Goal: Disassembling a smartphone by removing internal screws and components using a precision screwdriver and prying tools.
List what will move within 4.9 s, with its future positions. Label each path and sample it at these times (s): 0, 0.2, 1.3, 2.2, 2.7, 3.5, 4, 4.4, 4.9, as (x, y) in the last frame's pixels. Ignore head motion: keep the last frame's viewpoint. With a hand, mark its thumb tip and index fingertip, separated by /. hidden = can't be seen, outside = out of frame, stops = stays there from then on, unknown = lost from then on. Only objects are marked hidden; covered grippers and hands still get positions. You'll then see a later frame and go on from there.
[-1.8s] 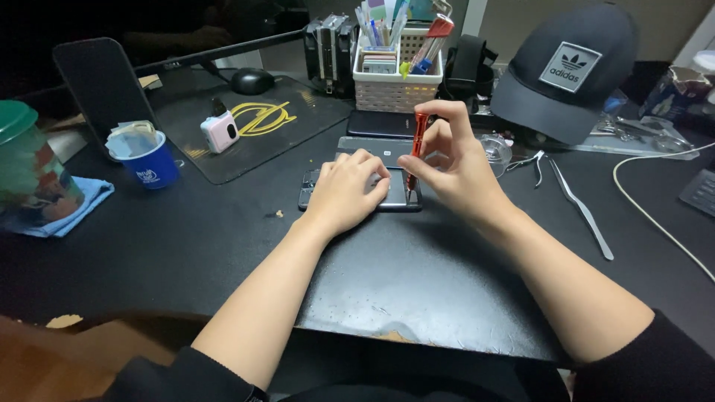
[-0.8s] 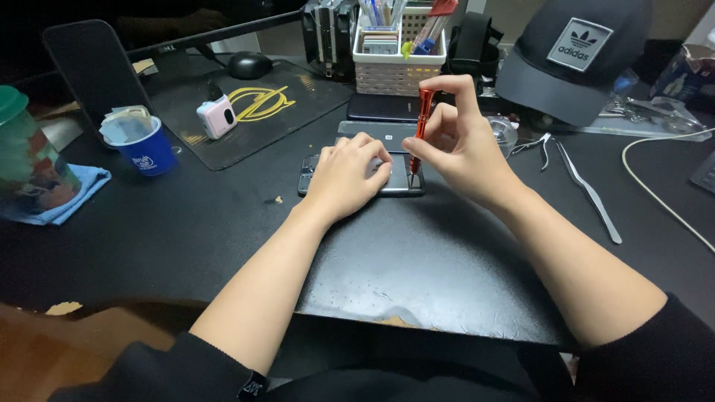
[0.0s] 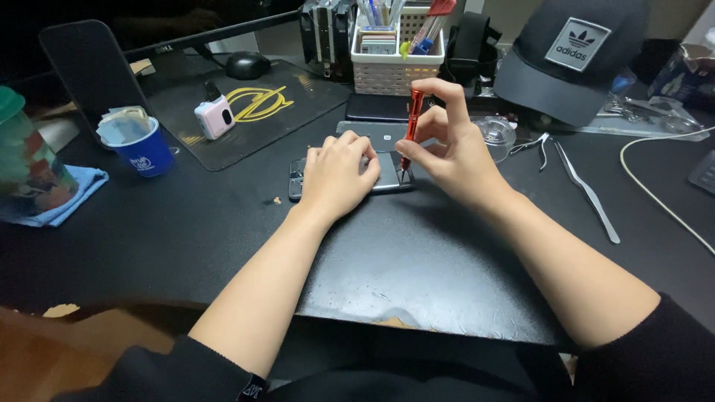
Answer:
left hand: (374, 163)/(372, 165) (373, 161)/(371, 164) (366, 148)/(357, 146) (369, 152)/(364, 151) stops

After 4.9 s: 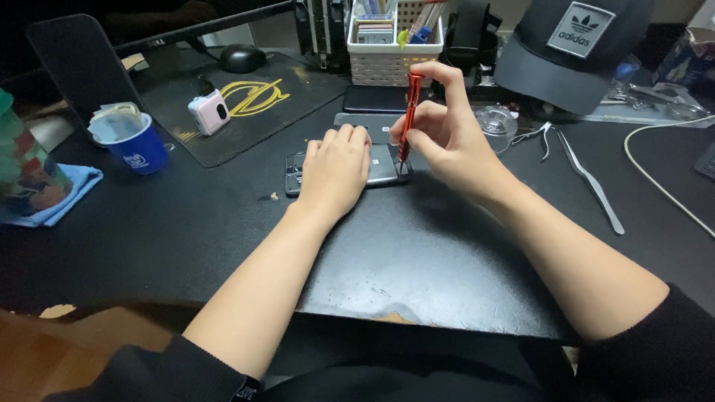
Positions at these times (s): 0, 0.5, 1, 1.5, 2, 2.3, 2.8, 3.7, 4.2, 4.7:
red precision screwdriver: (409, 116) (408, 117) (408, 117) (417, 110) (421, 106) (421, 107) (425, 104) (434, 94) (440, 92) (428, 104)
left hand: (366, 148)/(365, 149) (368, 146)/(365, 146) (389, 182)/(387, 172) (404, 188)/(397, 178) (405, 181)/(397, 180) (407, 175)/(396, 178) (407, 171)/(393, 179) (403, 179)/(393, 183) (406, 171)/(391, 185) (374, 153)/(381, 157)
right hand: (410, 133)/(411, 74) (406, 137)/(409, 73) (402, 138)/(411, 72) (409, 125)/(424, 65) (412, 121)/(429, 59) (413, 121)/(430, 59) (416, 118)/(435, 58) (424, 109)/(449, 47) (429, 104)/(457, 44) (418, 119)/(439, 58)

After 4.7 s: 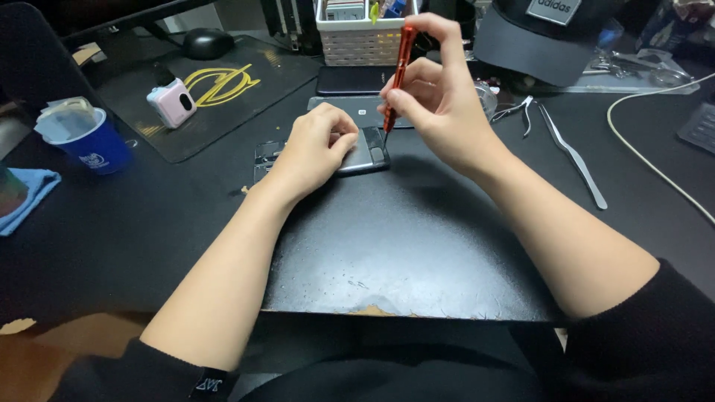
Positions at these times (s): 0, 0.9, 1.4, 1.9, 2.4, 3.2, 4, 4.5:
red precision screwdriver: (398, 80) (378, 100) (374, 105) (379, 99) (376, 107) (379, 98) (412, 62) (410, 66)
left hand: (350, 137)/(357, 141) (358, 143)/(357, 137) (356, 142)/(359, 138) (379, 173)/(368, 163) (383, 170)/(374, 169) (381, 166)/(373, 168) (382, 154)/(369, 166) (379, 152)/(367, 165)
right hand: (390, 97)/(406, 28) (370, 120)/(380, 55) (364, 123)/(375, 60) (373, 114)/(379, 54) (363, 119)/(375, 63) (367, 111)/(379, 52) (398, 66)/(427, 12) (394, 72)/(424, 17)

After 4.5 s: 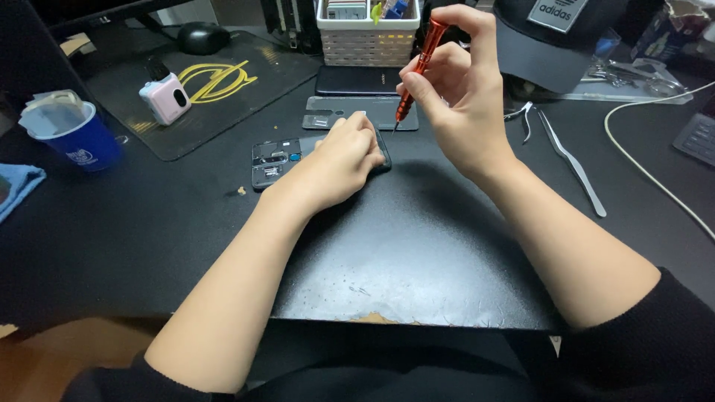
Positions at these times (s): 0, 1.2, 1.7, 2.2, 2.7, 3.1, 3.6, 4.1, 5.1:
red precision screwdriver: (419, 70) (430, 64) (433, 62) (613, 30) (626, 25) (623, 25) (526, 33) (434, 72) (413, 95)
left hand: (381, 155)/(369, 168) (359, 163)/(373, 164) (353, 169)/(369, 156) (432, 83)/(422, 98) (462, 91)/(452, 108) (461, 94)/(453, 115) (329, 102)/(359, 56) (323, 157)/(316, 120) (320, 198)/(306, 141)
right hand: (402, 76)/(436, 21) (415, 66)/(450, 10) (417, 63)/(461, 4) (635, 10)/outside (634, 14)/outside (623, 18)/outside (521, 28)/outside (422, 72)/(458, 28) (404, 92)/(415, 38)

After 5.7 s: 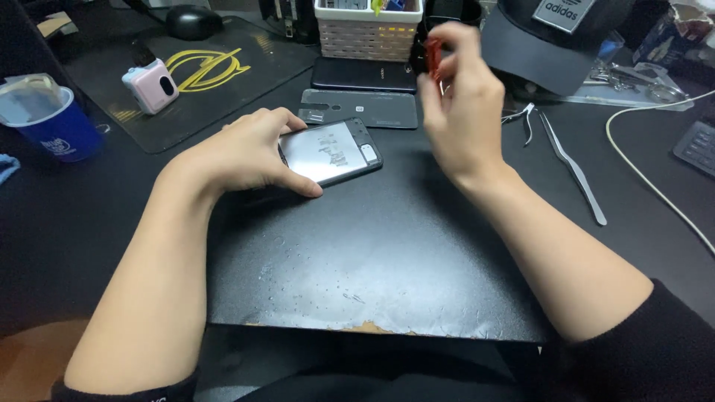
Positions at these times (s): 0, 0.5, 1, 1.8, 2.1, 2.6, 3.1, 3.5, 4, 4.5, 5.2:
red precision screwdriver: (435, 69) (435, 81) (438, 107) (433, 115) (440, 113) (445, 107) (488, 44) (428, 87) (421, 88) (422, 128) (415, 138)
opened smartphone with exposed battery: (312, 157) (323, 128) (342, 88) (337, 102) (354, 120) (368, 127) (347, 141) (327, 174) (324, 167) (310, 162) (302, 166)
small black plastic cover piece: hidden hidden hidden hidden hidden hidden hidden (386, 160) (383, 159) (358, 166) (358, 166)
left hand: (317, 194)/(305, 129) (321, 173)/(319, 101) (337, 122)/(257, 15) (288, 44)/(374, 71) (334, 57)/(399, 94) (351, 65)/(404, 88) (370, 113)/(364, 119) (355, 167)/(339, 123) (360, 191)/(336, 125) (338, 193)/(329, 133) (367, 184)/(359, 144)
right hand: (427, 77)/(431, 41) (399, 69)/(399, 72) (415, 64)/(409, 90) (394, 87)/(391, 102) (402, 87)/(398, 92) (410, 82)/(400, 90) (517, 11)/(472, 39) (415, 80)/(436, 77) (405, 86)/(425, 80) (414, 117)/(426, 120) (415, 125)/(443, 127)

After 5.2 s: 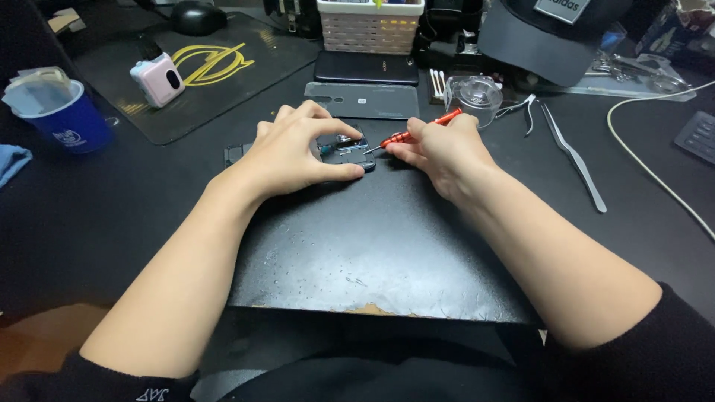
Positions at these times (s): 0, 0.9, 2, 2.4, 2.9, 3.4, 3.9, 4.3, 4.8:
red precision screwdriver: (413, 133) (408, 139) (423, 119) (423, 117) (421, 115) (426, 111) (435, 111) stops
opened smartphone with exposed battery: (302, 160) (302, 156) (320, 159) (320, 159) (320, 159) (320, 159) (339, 207) (343, 217) (333, 218)
small black plastic cover piece: (354, 160) (354, 158) (342, 152) (339, 95) (337, 109) stops
left hand: (365, 177)/(358, 139) (365, 175)/(364, 145) (344, 149)/(334, 141) (342, 86)/(336, 88) (334, 114)/(333, 109) (332, 148)/(338, 117) (377, 303)/(347, 168) (369, 251)/(352, 190) (368, 261)/(315, 188)
right hand: (413, 120)/(441, 122) (419, 128)/(433, 125) (429, 106)/(454, 103) (430, 107)/(443, 107) (427, 106)/(440, 108) (435, 101)/(446, 104) (443, 102)/(454, 104) (444, 101)/(456, 102) (447, 99)/(464, 99)

